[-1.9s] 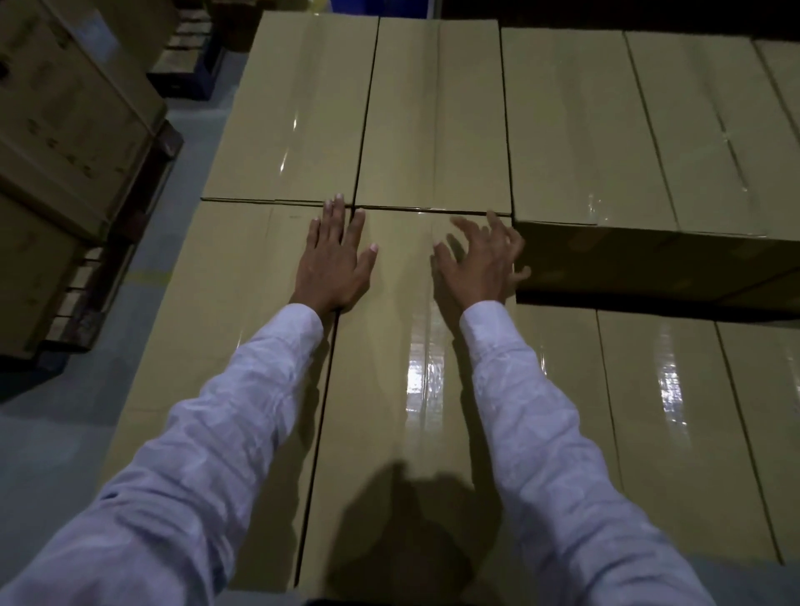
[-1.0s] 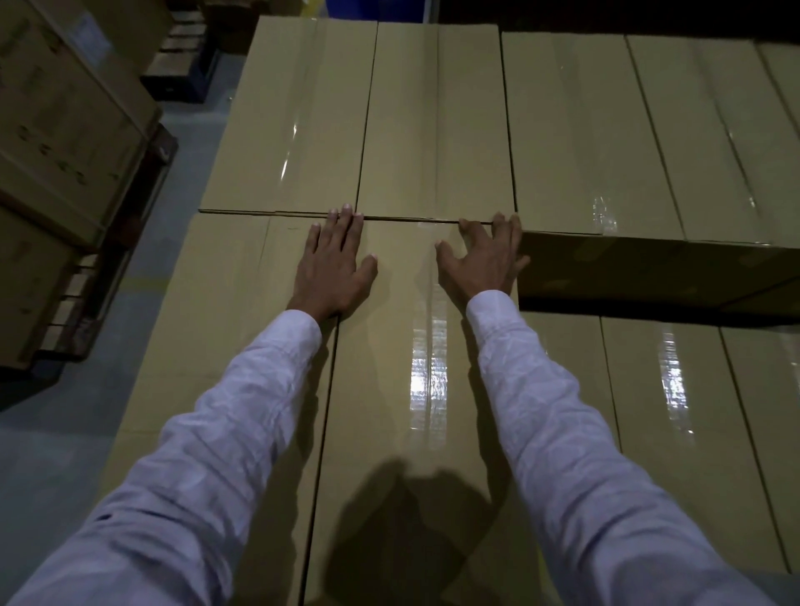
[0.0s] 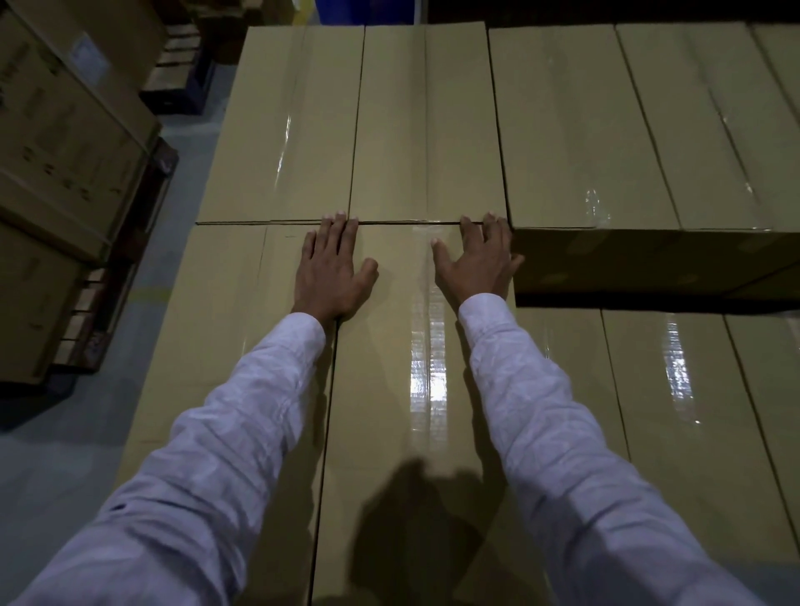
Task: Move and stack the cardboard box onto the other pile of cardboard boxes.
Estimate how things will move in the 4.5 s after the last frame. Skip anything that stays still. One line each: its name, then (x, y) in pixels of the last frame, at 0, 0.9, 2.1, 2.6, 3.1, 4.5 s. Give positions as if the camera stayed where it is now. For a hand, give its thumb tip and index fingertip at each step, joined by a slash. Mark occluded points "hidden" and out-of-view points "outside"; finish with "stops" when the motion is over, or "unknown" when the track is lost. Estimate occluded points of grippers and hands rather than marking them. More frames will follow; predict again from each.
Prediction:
taped brown cardboard box: (428, 381) (426, 387) (428, 406) stops
taped brown cardboard box: (222, 375) (222, 375) (257, 379) (246, 394) (259, 394) (241, 405)
left hand: (368, 256)/(350, 215) (369, 262)/(351, 223) (194, 394)/(173, 369) (172, 411)/(153, 377) (194, 426)/(174, 378) (201, 418)/(185, 370)
right hand: (441, 237)/(468, 218) (435, 252)/(452, 230) (297, 393)/(318, 360) (302, 399)/(328, 366) (318, 408)/(335, 380) (314, 404)/(345, 374)

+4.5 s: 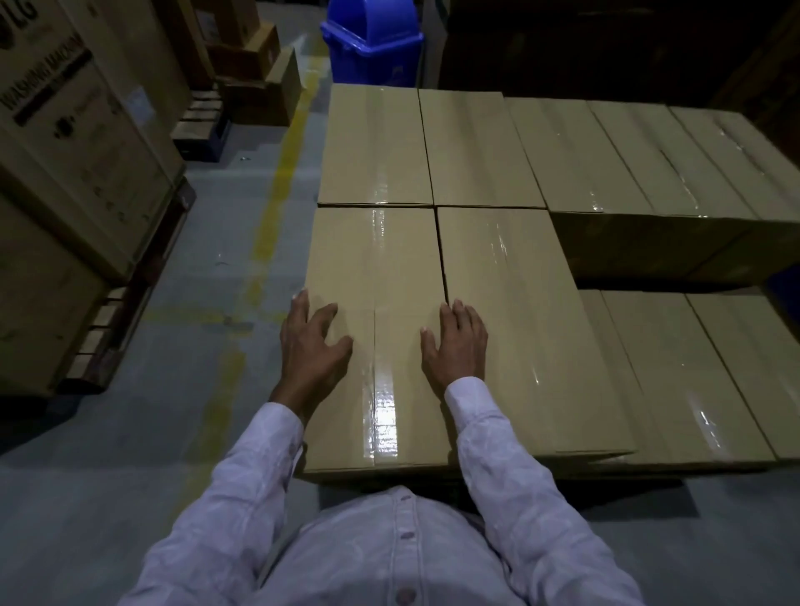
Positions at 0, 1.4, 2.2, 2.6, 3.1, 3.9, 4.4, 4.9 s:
taped brown cardboard box: (376, 325) (354, 323) stops
left hand: (350, 332)/(332, 300) (442, 306)/(439, 281) (444, 305)/(441, 280) (444, 305)/(441, 281) (441, 301)/(441, 275) (444, 304)/(442, 277) (442, 304)/(442, 278) (449, 310)/(444, 286)
right hand: (430, 325)/(448, 306) (530, 286)/(556, 273) (528, 290)/(548, 278) (527, 285)/(550, 274) (529, 282)/(548, 274) (529, 283)/(550, 274) (525, 289)/(548, 275) (519, 306)/(536, 295)

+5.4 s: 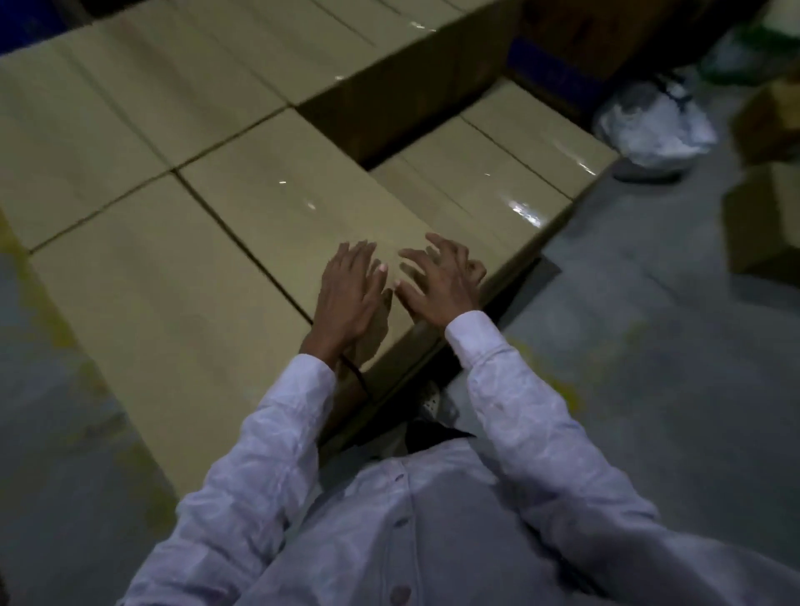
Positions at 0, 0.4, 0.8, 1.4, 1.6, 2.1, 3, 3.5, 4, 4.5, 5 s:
left hand: (382, 262)/(373, 243) (596, 289)/(603, 289) (725, 319)/(725, 317) outside outside outside outside outside outside outside outside
right hand: (401, 281)/(405, 254) (633, 339)/(661, 322) outside outside outside outside outside outside outside outside outside

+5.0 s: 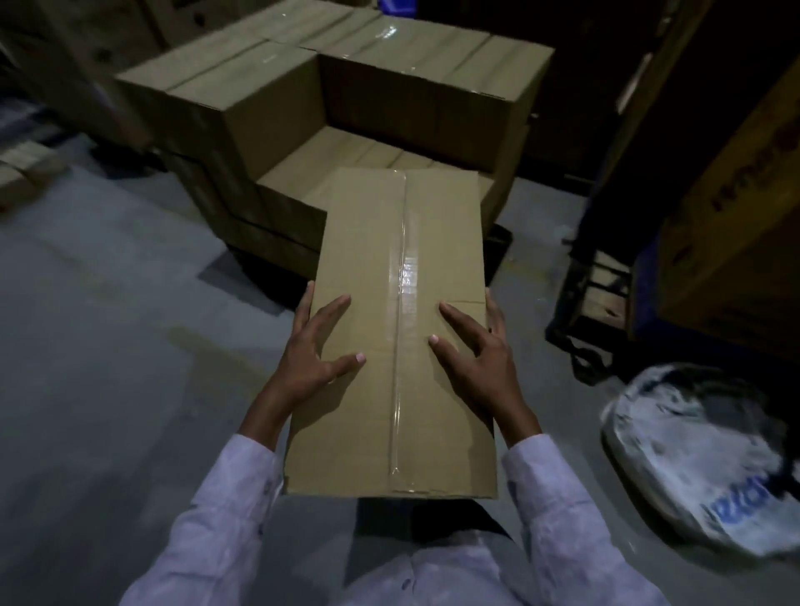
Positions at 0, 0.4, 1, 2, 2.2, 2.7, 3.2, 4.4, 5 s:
taped brown cardboard box: (400, 322) (322, 197) (282, 130) (296, 113) (292, 111) (290, 109) (290, 101) (296, 98) (297, 96)
left hand: (366, 350)/(348, 292) (297, 215)/(281, 177) (255, 138)/(254, 110) (255, 119)/(260, 105) (229, 143)/(245, 122) (226, 152)/(240, 127) (222, 144)/(237, 122) (228, 135)/(234, 116) (229, 134)/(234, 117)
right hand: (432, 337)/(443, 302) (344, 197)/(352, 174) (291, 121)/(301, 111) (294, 119)/(308, 105) (283, 124)/(300, 113) (278, 119)/(297, 110) (278, 112)/(298, 105) (287, 110)/(307, 105) (289, 109)/(309, 104)

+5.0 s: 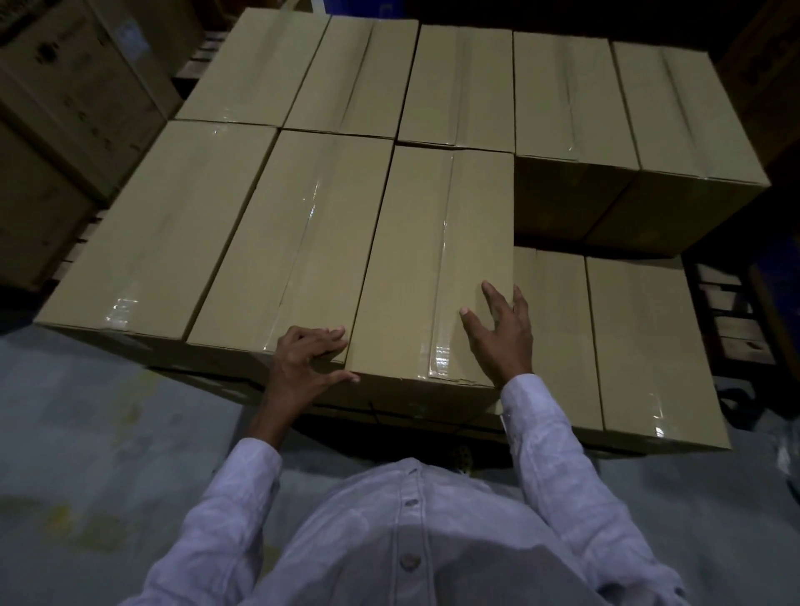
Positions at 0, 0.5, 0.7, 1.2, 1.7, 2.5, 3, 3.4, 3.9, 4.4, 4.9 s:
left hand: (354, 374)/(343, 332) (353, 369)/(341, 332) (352, 371)/(341, 333) (352, 367)/(341, 331) (357, 365)/(344, 335) (404, 214)/(393, 198) (418, 159)/(399, 135) (417, 162)/(400, 140) (416, 160)/(398, 139) (419, 186)/(402, 164) (395, 261)/(398, 244)
right hand: (465, 305)/(487, 279) (464, 301)/(486, 276) (464, 300)/(486, 275) (465, 301)/(486, 274) (465, 302)/(486, 275) (454, 221)/(466, 199) (455, 180)/(467, 165) (456, 161)/(477, 148) (455, 158)/(473, 148) (469, 188)/(473, 173) (450, 282)/(459, 258)

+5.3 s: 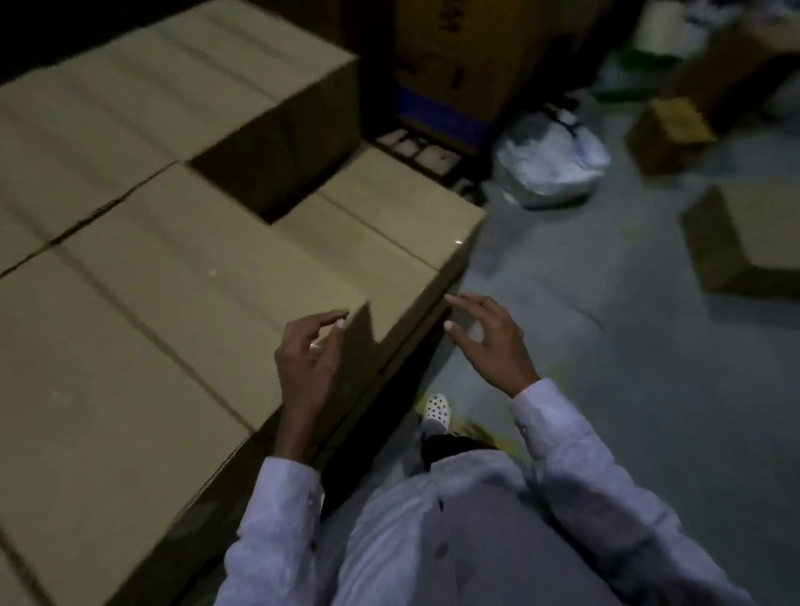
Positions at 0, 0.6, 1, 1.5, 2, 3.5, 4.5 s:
taped brown cardboard box: (744, 237) (744, 237) (744, 237) (744, 237) (744, 237) (752, 245) outside
left hand: (338, 321)/(340, 309) (669, 308)/(673, 307) (764, 280)/(766, 281) outside outside (769, 258)/(762, 244) outside
right hand: (448, 317)/(448, 291) (766, 358)/(778, 343) outside outside outside (792, 266)/(794, 251) outside

